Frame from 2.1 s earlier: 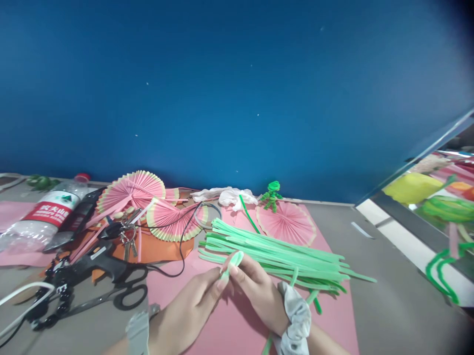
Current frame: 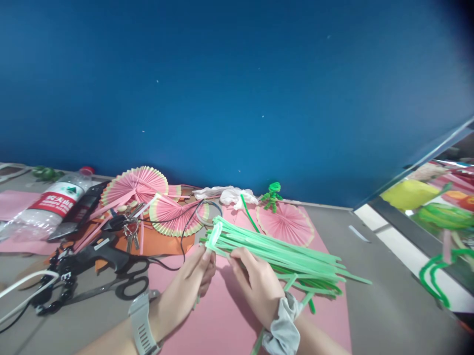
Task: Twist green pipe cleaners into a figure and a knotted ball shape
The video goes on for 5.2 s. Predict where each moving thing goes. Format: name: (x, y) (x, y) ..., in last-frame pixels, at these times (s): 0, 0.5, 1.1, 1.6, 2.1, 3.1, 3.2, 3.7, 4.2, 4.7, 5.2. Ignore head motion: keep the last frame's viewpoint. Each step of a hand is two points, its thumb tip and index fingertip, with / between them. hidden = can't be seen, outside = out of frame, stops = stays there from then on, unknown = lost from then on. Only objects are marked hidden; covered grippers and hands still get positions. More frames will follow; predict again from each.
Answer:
folded light green pipe cleaner bundle: (213, 243) (215, 248) (230, 277) (225, 276) (225, 266) (219, 269) (218, 269) (215, 282) (228, 293) (236, 274) (174, 282)
single light green pipe cleaner: (285, 276) (281, 277) hidden hidden (293, 290) (280, 280) (280, 279) (291, 282) hidden hidden hidden
left hand: (211, 251)/(213, 267) (207, 254)/(209, 272) (215, 270)/(212, 300) (212, 280)/(211, 297) (220, 269)/(221, 281) (222, 258)/(225, 277) (219, 256)/(226, 281) (216, 256)/(211, 290) (229, 282)/(218, 303) (217, 282)/(220, 292) (210, 292)/(219, 289)
right hand: (234, 261)/(231, 266) (231, 270)/(228, 276) (235, 272)/(221, 274) (235, 268)/(232, 279) (228, 286)/(221, 289) (233, 288)/(217, 289) (231, 289)/(217, 291) (226, 276)/(232, 295) (236, 285)/(231, 295) (228, 287)/(224, 273) (229, 273)/(226, 276)

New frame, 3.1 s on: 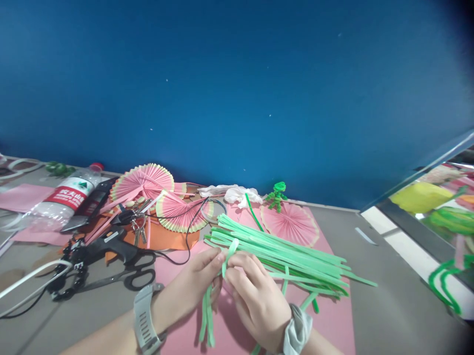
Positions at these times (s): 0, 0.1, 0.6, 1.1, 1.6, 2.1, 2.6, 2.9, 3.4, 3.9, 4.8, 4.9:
folded light green pipe cleaner bundle: (224, 264) (224, 264) (220, 276) (233, 287) (241, 270) (180, 275) (177, 268) (187, 281) (208, 307) (234, 273) (227, 253) (228, 251)
single light green pipe cleaner: (285, 277) (285, 276) (296, 279) hidden hidden hidden hidden hidden hidden hidden (297, 281) (297, 281)
left hand: (228, 253)/(231, 272) (225, 252)/(231, 276) (222, 251)/(217, 283) (235, 276)/(224, 296) (222, 277)/(225, 287) (215, 287)/(224, 284) (212, 285)/(221, 287) (216, 281)/(216, 290) (231, 290)/(220, 292) (234, 278)/(233, 290) (218, 255)/(219, 271) (220, 254)/(220, 270)
right hand: (238, 283)/(223, 283) (236, 284)/(222, 285) (232, 271)/(237, 290) (240, 280)/(236, 290) (233, 282)/(229, 269) (234, 269)/(230, 271) (235, 275)/(227, 285) (234, 278)/(225, 285) (230, 277)/(234, 285) (244, 261)/(238, 261) (231, 285)/(226, 290) (233, 283)/(226, 289)

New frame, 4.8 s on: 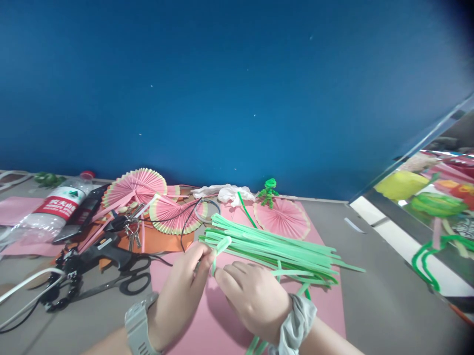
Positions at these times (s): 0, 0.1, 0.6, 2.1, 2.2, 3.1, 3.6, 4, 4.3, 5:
folded light green pipe cleaner bundle: (218, 250) (219, 249) (216, 243) (207, 323) (208, 319) (192, 284) (165, 260) (177, 265) stops
single light green pipe cleaner: (285, 272) (285, 272) (286, 276) hidden hidden (223, 315) (123, 231) (145, 221) (133, 217) (136, 223)
black hot glue gun: (101, 251) (101, 251) (101, 251) hidden hidden (171, 155) (214, 269) (213, 283) stops
left hand: (210, 254)/(212, 269) (212, 253)/(212, 267) (210, 244)/(210, 260) (199, 316)/(206, 311) (201, 317)/(206, 312) (188, 286)/(192, 275) (166, 267)/(175, 263) (181, 262)/(186, 260) (181, 263)/(184, 265) (179, 266)/(182, 268)
right hand: (223, 281)/(219, 287) (225, 279)/(219, 285) (226, 271)/(220, 278) unknown

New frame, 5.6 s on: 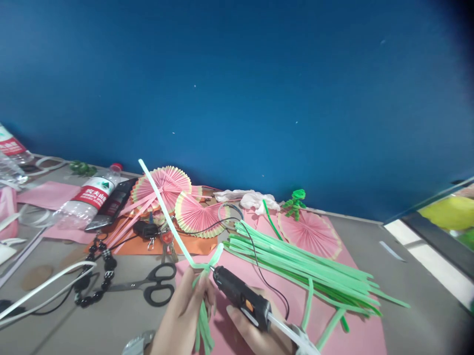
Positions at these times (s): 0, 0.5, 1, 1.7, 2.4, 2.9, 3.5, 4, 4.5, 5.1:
folded light green pipe cleaner bundle: (204, 272) (200, 269) (190, 286) (201, 289) (265, 354) (258, 285) (255, 275) (256, 280) (248, 275) (247, 276)
single light green pipe cleaner: (167, 215) (144, 213) (103, 242) (140, 231) (242, 253) (298, 239) (335, 254) (316, 249) (310, 251) (293, 220)
black hot glue gun: (243, 297) (251, 288) (183, 198) (166, 212) (151, 224) stops
left hand: (209, 270)/(210, 274) (207, 272)/(207, 290) (187, 282)/(198, 290) (201, 289)/(214, 302) (273, 354)/outside (262, 296)/(264, 310) (254, 291)/(258, 301) (249, 293)/(251, 308) (252, 281)/(258, 290) (251, 279)/(252, 286)
right hand: (231, 305)/(224, 296) (244, 298)/(234, 304) (170, 207)/(176, 203) unknown

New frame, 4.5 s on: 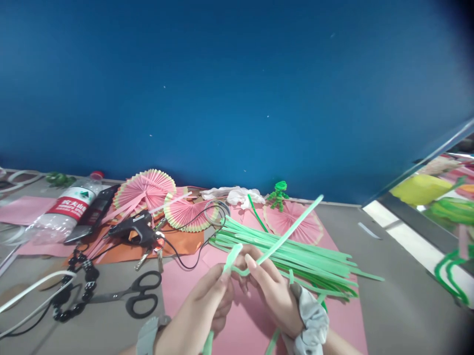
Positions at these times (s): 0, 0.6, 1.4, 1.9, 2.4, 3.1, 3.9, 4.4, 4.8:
folded light green pipe cleaner bundle: (228, 268) (227, 269) (244, 287) (260, 266) (267, 274) (274, 282) (279, 301) (282, 307) (286, 307)
single light green pipe cleaner: (283, 239) (268, 211) (228, 228) (354, 229) (430, 223) (377, 213) (346, 237) (337, 298) (313, 340)
left hand: (230, 273)/(239, 282) (229, 271)/(232, 278) (236, 278)/(237, 286) (253, 271)/(256, 278) (245, 270)/(266, 275) (254, 283)/(277, 290) (265, 286)/(278, 302) (264, 279)/(267, 304) (279, 287)/(282, 311)
right hand: (247, 257)/(236, 257) (234, 271)/(233, 268) (250, 275)/(258, 294) (271, 279)/(271, 287) (286, 275)/(282, 277) (293, 292)/(288, 293) (298, 303)/(286, 295) (300, 305)/(307, 304) (293, 301)/(299, 305)

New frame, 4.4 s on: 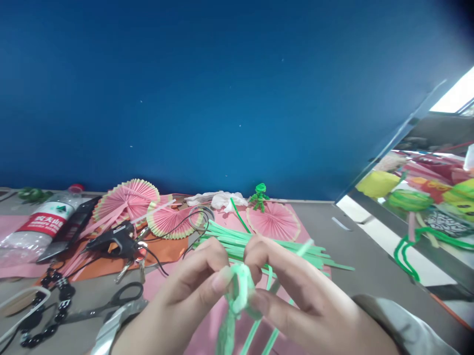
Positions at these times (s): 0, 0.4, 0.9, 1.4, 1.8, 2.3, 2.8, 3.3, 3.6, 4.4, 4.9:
folded light green pipe cleaner bundle: (237, 294) (241, 294) (247, 298) (256, 327) (253, 347) (259, 346) (238, 299) (231, 289) (233, 285) (229, 272) (221, 262)
single light green pipe cleaner: (280, 280) (260, 319) (281, 226) (287, 311) (275, 318) (260, 328) (243, 339) (234, 337) (240, 328) (335, 283) (238, 313)
left hand: (224, 271)/(226, 293) (236, 277)/(239, 298) (242, 310)/(232, 319) (236, 303)/(255, 327) (243, 342)/outside (240, 330)/outside (228, 275)/(234, 281) (227, 273)/(224, 298) (225, 263)/(230, 283) (222, 248)/(229, 261) (229, 255)/(235, 263)
right hand: (254, 290)/(255, 288) (248, 288)/(251, 291) (261, 288)/(254, 304) (265, 321)/(264, 324) (295, 354)/outside outside (255, 303)/(247, 290) (234, 287)/(235, 294) (238, 270)/(240, 282) (235, 247)/(235, 263) (231, 249)/(231, 260)

